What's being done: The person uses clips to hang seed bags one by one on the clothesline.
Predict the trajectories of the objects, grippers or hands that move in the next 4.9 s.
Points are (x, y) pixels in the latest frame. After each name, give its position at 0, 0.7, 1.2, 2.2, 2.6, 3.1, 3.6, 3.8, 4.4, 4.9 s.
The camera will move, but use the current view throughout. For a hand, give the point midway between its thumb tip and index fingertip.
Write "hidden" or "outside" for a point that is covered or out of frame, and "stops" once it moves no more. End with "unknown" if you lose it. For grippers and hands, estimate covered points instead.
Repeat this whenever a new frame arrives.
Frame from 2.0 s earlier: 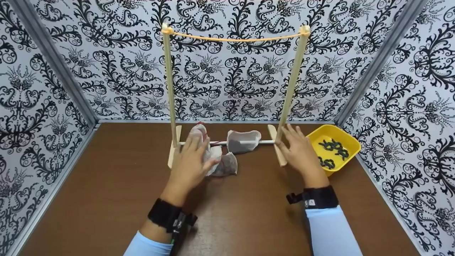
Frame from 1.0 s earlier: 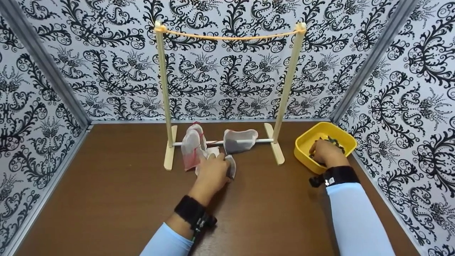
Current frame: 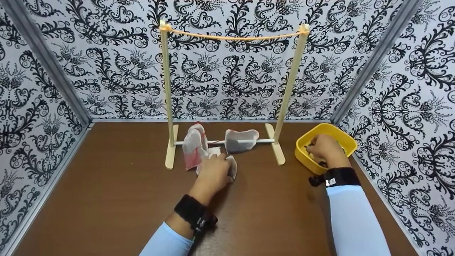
mesh bag of white seeds: (213, 152) (213, 152) (213, 152) (213, 152) (220, 158) (220, 155) (240, 132) (255, 117) (277, 69) (274, 62)
dark green clip: hidden (252, 134) (222, 143) (206, 144) (205, 143) (206, 142) (206, 140) (211, 137) (249, 46) (259, 31)
left hand: (232, 176) (218, 152) (223, 150) (206, 146) (203, 148) (205, 148) (206, 144) (210, 140) (248, 47) (261, 26)
right hand: (311, 152) (252, 137) (222, 147) (218, 175) (235, 164) (235, 156) (246, 124) (258, 108) (287, 59) (286, 49)

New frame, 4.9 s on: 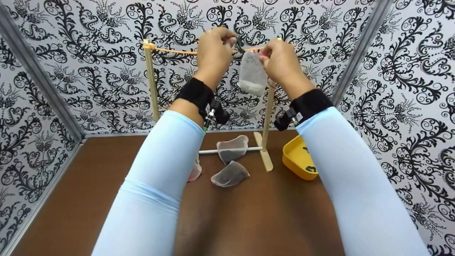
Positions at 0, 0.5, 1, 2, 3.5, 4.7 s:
mesh bag of white seeds: (252, 73) (250, 80) (248, 89) (244, 93) stops
dark green clip: (239, 46) (246, 58) (244, 64) (247, 72) stops
left hand: (237, 42) (244, 54) (241, 65) (159, 165) (162, 176) (205, 156)
right hand: (263, 61) (258, 64) (256, 72) (277, 92) unknown

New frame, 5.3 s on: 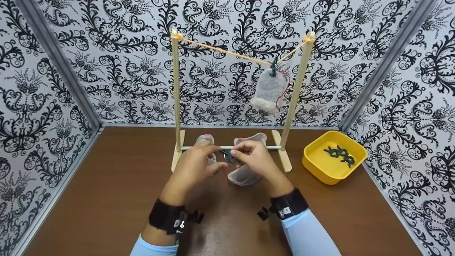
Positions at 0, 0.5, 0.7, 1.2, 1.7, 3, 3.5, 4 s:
mesh bag of dark seeds: (243, 176) (235, 177) (235, 177) (237, 171) (243, 157) (250, 86) (249, 82) (250, 87)
dark green clip: (227, 155) (217, 149) (214, 148) (212, 147) (211, 146) (237, 57) (239, 56) (241, 63)
left hand: (225, 160) (215, 154) (211, 152) (207, 151) (204, 151) (233, 56) (239, 55) (240, 69)
right hand: (233, 154) (239, 181) (240, 186) (242, 174) (252, 147) (258, 71) stops

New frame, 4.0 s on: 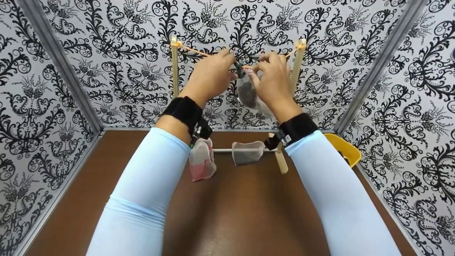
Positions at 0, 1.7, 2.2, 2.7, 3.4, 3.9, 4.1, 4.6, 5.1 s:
mesh bag of dark seeds: (247, 91) (234, 99) stops
dark green clip: hidden hidden hidden hidden (294, 141) (243, 149) (235, 152) (229, 157) (223, 155)
left hand: (236, 74) (177, 173) (177, 173) (177, 175) (189, 154) (223, 151) (228, 155) (227, 159) (218, 157)
right hand: (252, 75) (326, 144) (325, 165) (321, 160) (295, 136) (245, 148) (237, 152) (233, 155) (260, 153)

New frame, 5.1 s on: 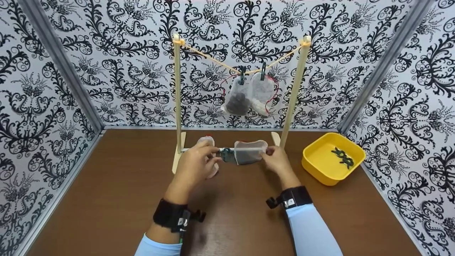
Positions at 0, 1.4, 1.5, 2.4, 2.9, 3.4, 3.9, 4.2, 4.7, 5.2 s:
mesh bag of dark seeds: (250, 152) (244, 141) (238, 137) (230, 91) (229, 92) (228, 94) (225, 99) stops
dark green clip: (225, 154) (218, 151) (219, 151) (217, 58) (222, 66) (223, 66) (230, 73) stops
left hand: (221, 157) (211, 152) (212, 152) (209, 58) (212, 66) (219, 69) (199, 129) (179, 163) stops
right hand: (263, 153) (253, 136) (249, 130) (237, 77) (237, 80) (239, 83) (249, 83) (308, 98) (333, 155) (338, 169)

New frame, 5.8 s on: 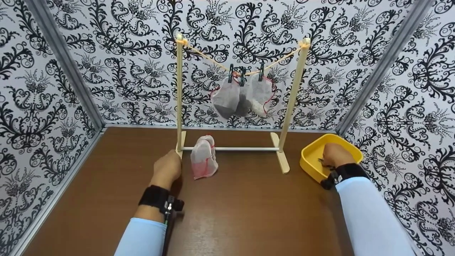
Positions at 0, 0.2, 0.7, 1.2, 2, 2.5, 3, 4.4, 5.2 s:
mesh bag of pink seeds: (203, 159) (203, 159) (203, 159) (203, 159) (203, 159) (203, 159) (198, 160) (263, 129) (287, 91)
dark green clip: hidden (318, 151) (280, 141) (219, 148) (203, 152) (197, 152) (197, 152) (202, 153) (241, 76)
left hand: (178, 164) (179, 165) (202, 154) (214, 150) (201, 155) (193, 156) (192, 157) (194, 155) (231, 81)
right hand: (327, 163) (320, 153) (281, 139) (224, 144) (215, 149) (210, 159) (209, 163) (272, 119) (290, 79)

